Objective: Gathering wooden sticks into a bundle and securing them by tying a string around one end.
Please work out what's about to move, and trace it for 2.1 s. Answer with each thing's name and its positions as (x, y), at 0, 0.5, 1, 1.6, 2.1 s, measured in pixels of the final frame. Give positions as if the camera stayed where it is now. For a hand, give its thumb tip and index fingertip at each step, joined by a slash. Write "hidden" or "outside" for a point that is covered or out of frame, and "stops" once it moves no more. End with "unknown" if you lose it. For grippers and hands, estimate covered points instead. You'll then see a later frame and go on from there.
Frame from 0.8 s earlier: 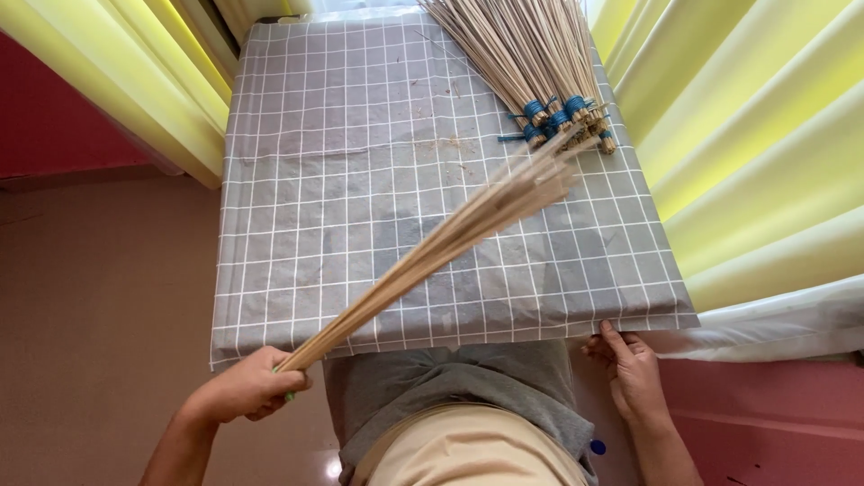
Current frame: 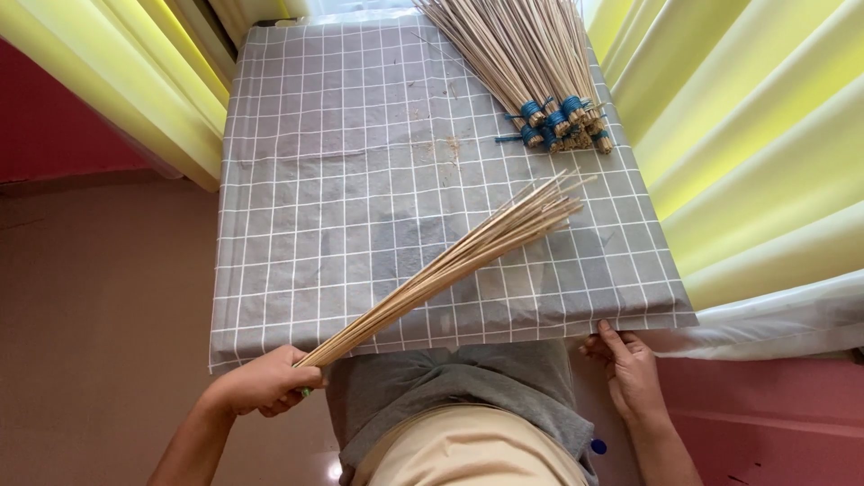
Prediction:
bundle of wooden sticks with green tie: (439, 275) (410, 263) (359, 250) (363, 261) (360, 258)
left hand: (320, 379)/(298, 383) (291, 374)/(267, 376) (243, 345)/(228, 354) (241, 352)/(223, 358) (230, 349)/(211, 354)

